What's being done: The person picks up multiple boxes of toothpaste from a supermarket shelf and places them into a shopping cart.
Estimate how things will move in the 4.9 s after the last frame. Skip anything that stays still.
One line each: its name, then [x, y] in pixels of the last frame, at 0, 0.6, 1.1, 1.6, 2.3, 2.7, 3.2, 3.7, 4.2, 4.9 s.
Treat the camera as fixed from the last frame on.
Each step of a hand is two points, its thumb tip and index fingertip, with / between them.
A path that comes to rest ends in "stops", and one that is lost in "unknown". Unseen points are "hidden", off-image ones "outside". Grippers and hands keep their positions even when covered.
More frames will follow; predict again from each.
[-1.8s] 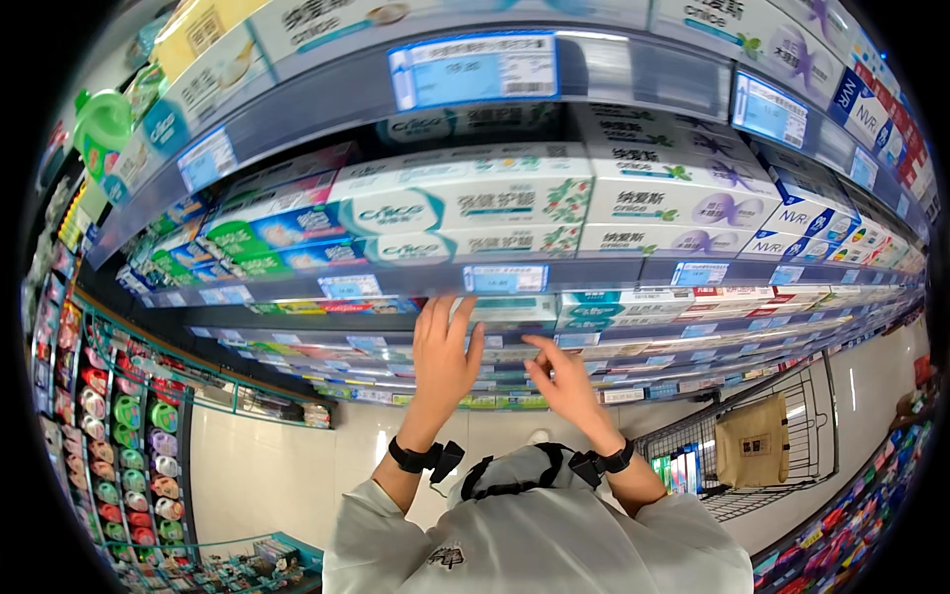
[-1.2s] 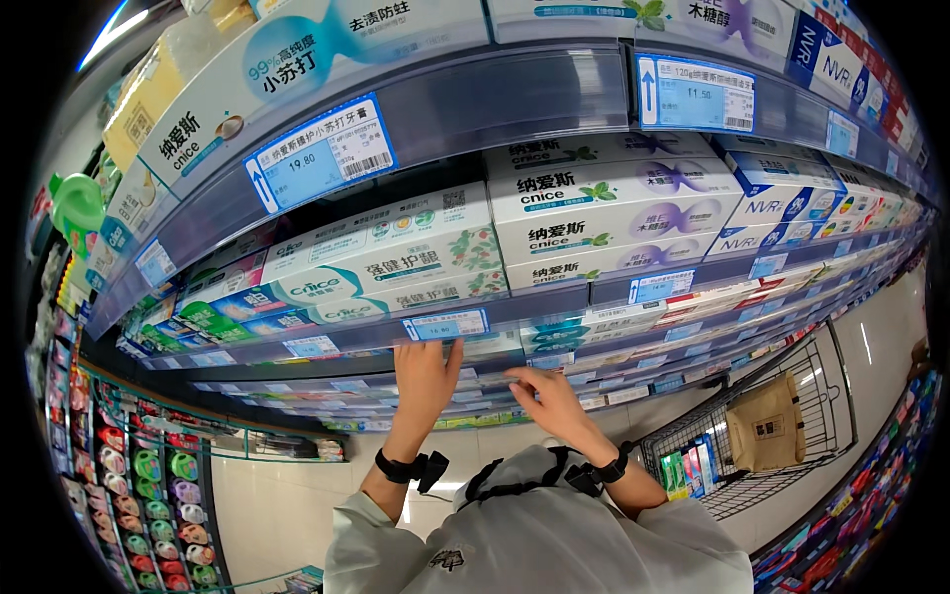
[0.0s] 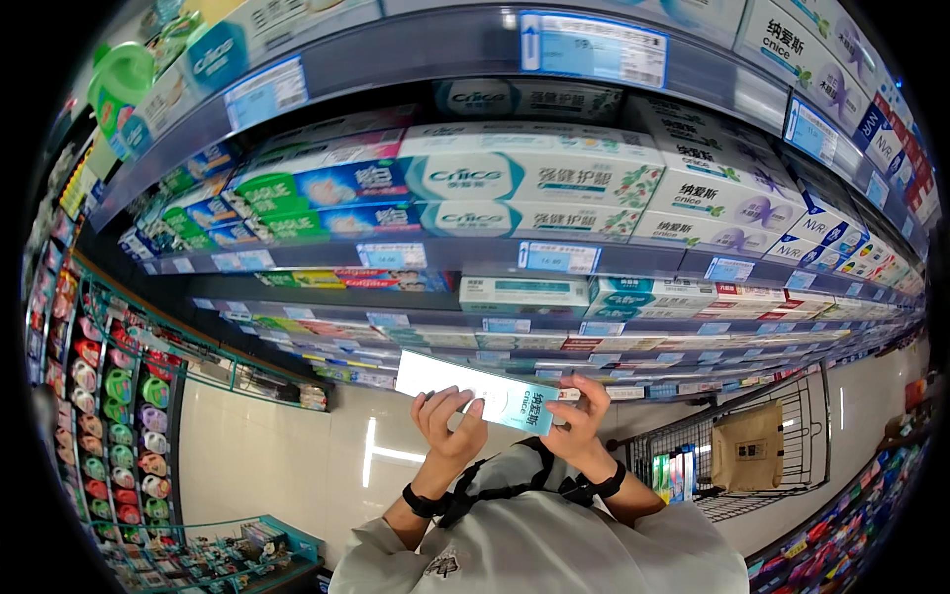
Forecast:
teal Cnice toothpaste box: [477, 394] [489, 462] [588, 484] [588, 476] [706, 453] [736, 442] [729, 460] [734, 495] [716, 484] [693, 487]
left hand: [468, 406]/[482, 401] [478, 469]/[473, 447] [517, 519]/[529, 486] [566, 492]/[564, 476] [682, 452]/[678, 440] [715, 424]/[716, 431] [711, 446]/[719, 459] [701, 481]/[699, 491] [694, 490]/[698, 475] [676, 487]/[682, 472]
right hand: [532, 411]/[545, 405] [521, 481]/[519, 464] [617, 452]/[592, 451] [649, 451]/[627, 444] [750, 458]/[728, 440] [796, 487]/[792, 467] [797, 489]/[799, 475] [800, 488]/[783, 466] [736, 476]/[728, 461] [762, 497]/[761, 481]

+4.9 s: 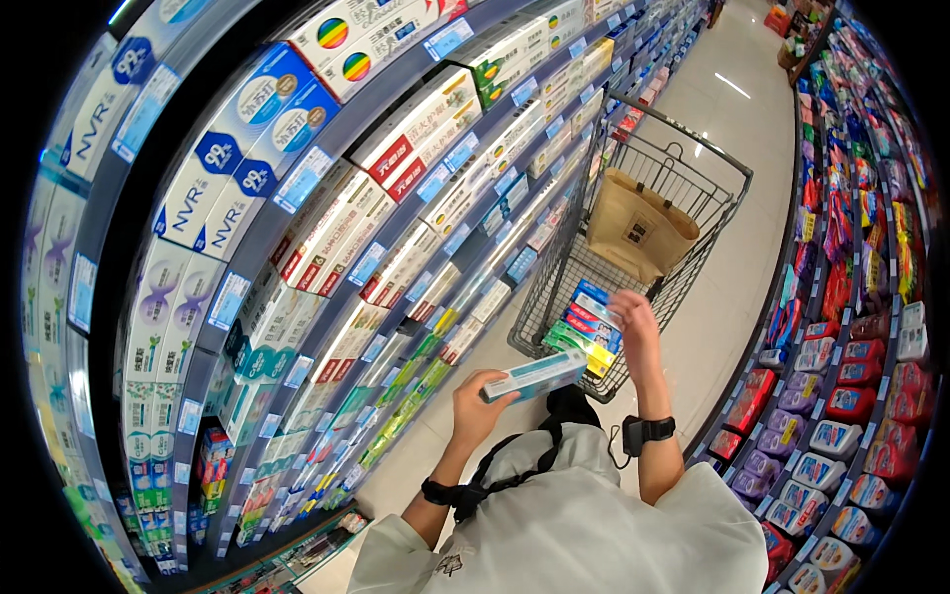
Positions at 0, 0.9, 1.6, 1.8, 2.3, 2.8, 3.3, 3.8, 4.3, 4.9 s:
teal Cnice toothpaste box: [534, 377] [598, 310] stops
left hand: [514, 394]/[506, 377] [489, 400]/[487, 395] [468, 428]/[467, 426] [457, 436]/[459, 431] [457, 432]/[459, 427] [436, 483]/[440, 477] [449, 538]/[451, 534] [373, 503]/[373, 498] [281, 478]/[271, 472] [274, 436]/[255, 430]
right hand: [635, 309]/[622, 290] [611, 326]/[611, 316] [598, 309]/[604, 301] [591, 314]/[600, 302] [596, 337]/[600, 326] [557, 363]/[560, 366] [548, 362]/[553, 364] [398, 378]/[394, 370] [301, 398]/[288, 387] [306, 388]/[299, 387]

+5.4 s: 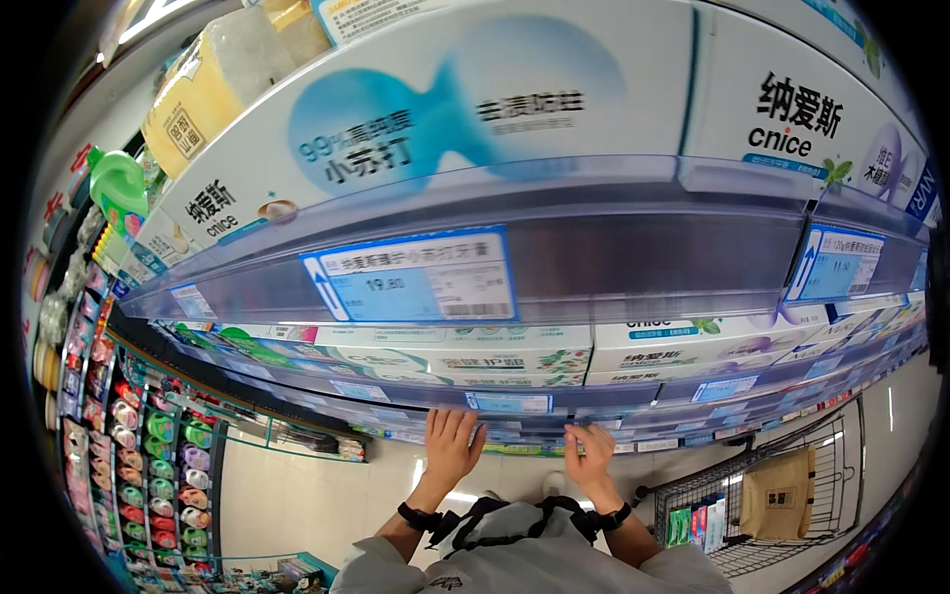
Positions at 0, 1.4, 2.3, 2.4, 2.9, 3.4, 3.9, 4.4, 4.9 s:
teal Cnice toothpaste box: hidden [507, 405] [503, 530] [495, 548] [546, 519] [526, 513] [485, 552] [513, 555] [510, 555]
left hand: [483, 428]/[476, 413] [471, 442]/[446, 406] [459, 523]/[431, 497] [453, 536]/[426, 502] [490, 543]/[423, 486] [473, 527]/[435, 469] [439, 526]/[465, 513] [477, 531]/[499, 527] [482, 532]/[505, 527]
right hand: [571, 434]/[570, 429] [557, 436]/[587, 408] [545, 542]/[586, 505] [548, 569]/[576, 522] [596, 554]/[615, 509] [602, 549]/[645, 491] [514, 590]/[558, 551] outside outside

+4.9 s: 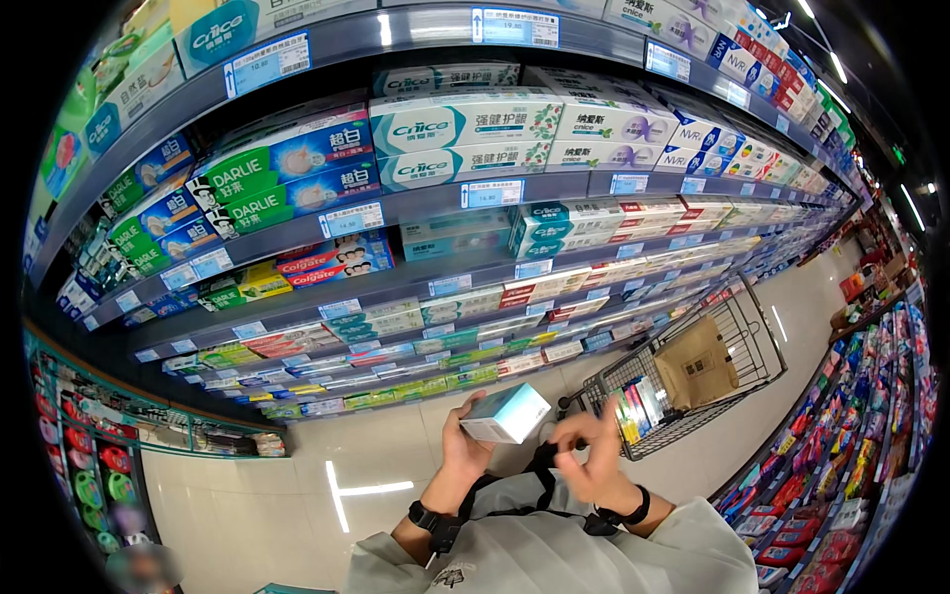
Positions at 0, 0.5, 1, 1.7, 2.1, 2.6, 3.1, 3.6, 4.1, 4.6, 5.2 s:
teal Cnice toothpaste box: [505, 414] [532, 393] [644, 363] [635, 397] [647, 395] [658, 389] [642, 397] [661, 393] stops
left hand: [465, 407]/[484, 394] [490, 390]/[501, 375] [606, 355]/[583, 326] [605, 382]/[598, 368] [528, 409]/[520, 406] [509, 414]/[500, 421] [503, 417]/[492, 432] [502, 415]/[495, 423] [494, 429]/[492, 428] [445, 480]/[446, 479] [433, 461]/[434, 455]
right hand: [548, 451]/[566, 393] [581, 457]/[576, 456] [691, 359]/[652, 360] [627, 404]/[617, 403] [638, 408]/[644, 403] [651, 397]/[657, 395] [640, 397]/[641, 404] [636, 414]/[635, 418] [602, 442]/[599, 444] [597, 442]/[607, 439] [502, 354]/[499, 334]

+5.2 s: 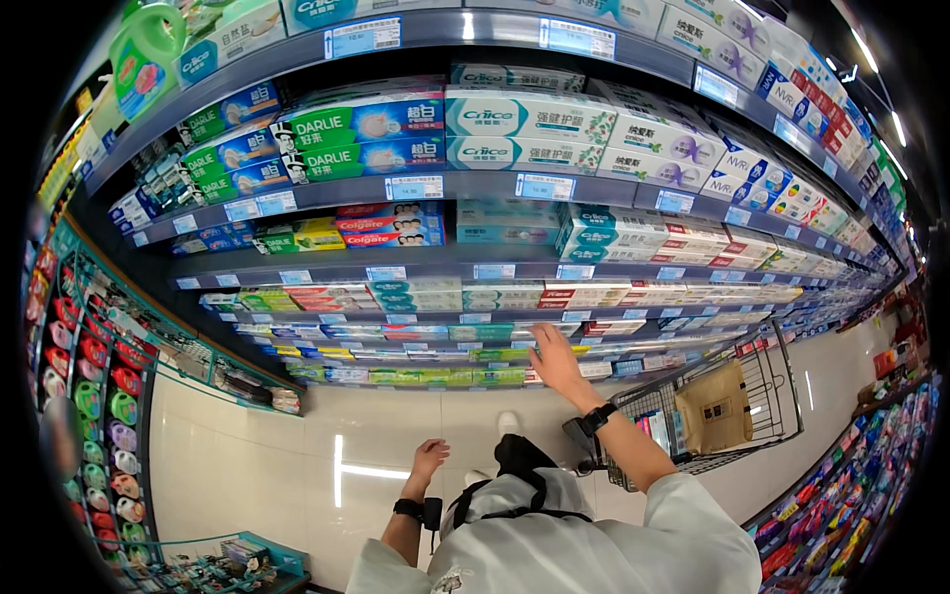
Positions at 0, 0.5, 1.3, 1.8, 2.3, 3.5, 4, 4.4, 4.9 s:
teal Cnice toothpaste box: [506, 218] [506, 218] [506, 242] [501, 257] [480, 321] [554, 426] [597, 418] [602, 425] [606, 457]
left hand: [440, 445]/[443, 440] [450, 365]/[454, 358] [496, 254]/[502, 223] [487, 270]/[498, 241] [484, 338]/[490, 295] [504, 394]/[510, 384] [583, 396]/[575, 376] [600, 396]/[591, 393] [598, 435]/[591, 422]
right hand: [532, 351]/[532, 331] [499, 252]/[512, 222] [505, 265]/[510, 236] [523, 266]/[515, 236] [517, 340]/[508, 301] [622, 424]/[604, 407] [660, 381]/[640, 390] [641, 416]/[627, 411] [619, 457]/[609, 450]

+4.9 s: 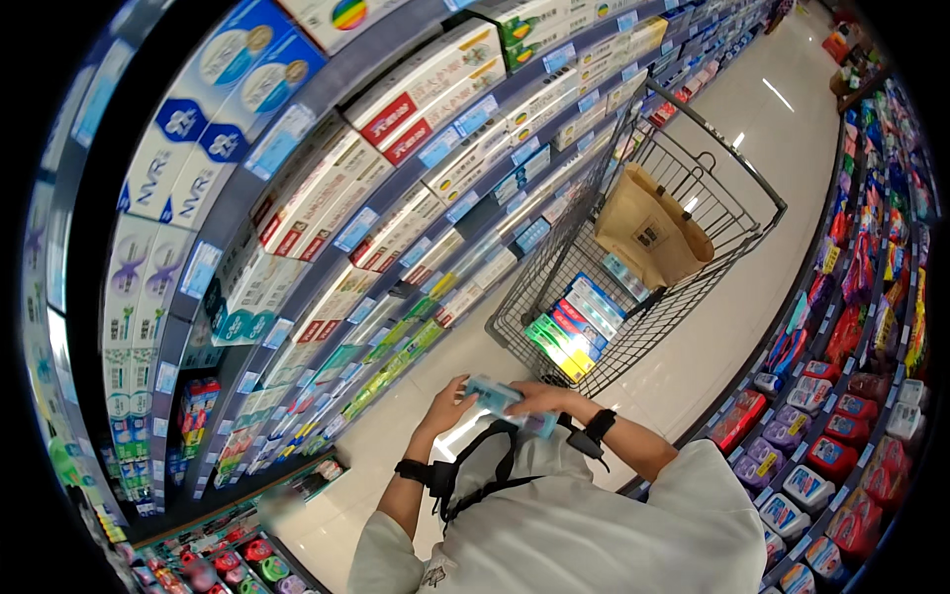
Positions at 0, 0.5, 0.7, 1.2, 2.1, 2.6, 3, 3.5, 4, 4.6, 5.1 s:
teal Cnice toothpaste box: [509, 405] [585, 314] [576, 326] [566, 351] [593, 326] [608, 312] stops
metal wire shopping cart: [638, 249] [638, 249] [638, 249] [638, 249] [638, 249] [638, 249] [634, 253] [659, 243] [679, 213] [700, 189] [687, 184]
left hand: [475, 398]/[468, 381] [439, 448]/[436, 443] [440, 459]/[438, 454] [453, 474]/[452, 469] [437, 480]/[439, 474] [415, 503]/[418, 498] [401, 495]/[403, 488] [407, 472]/[409, 467] [410, 418]/[412, 410] [447, 397]/[446, 385] [411, 383]/[407, 367]
right hand: [509, 413]/[507, 397] [579, 324]/[594, 308] [570, 333]/[580, 312] [562, 363]/[566, 348] [561, 381]/[571, 371] [562, 375]/[572, 380] [573, 379]/[580, 386] [594, 370]/[601, 367] [615, 339]/[621, 334] [649, 308]/[652, 301] [579, 307]/[579, 306]

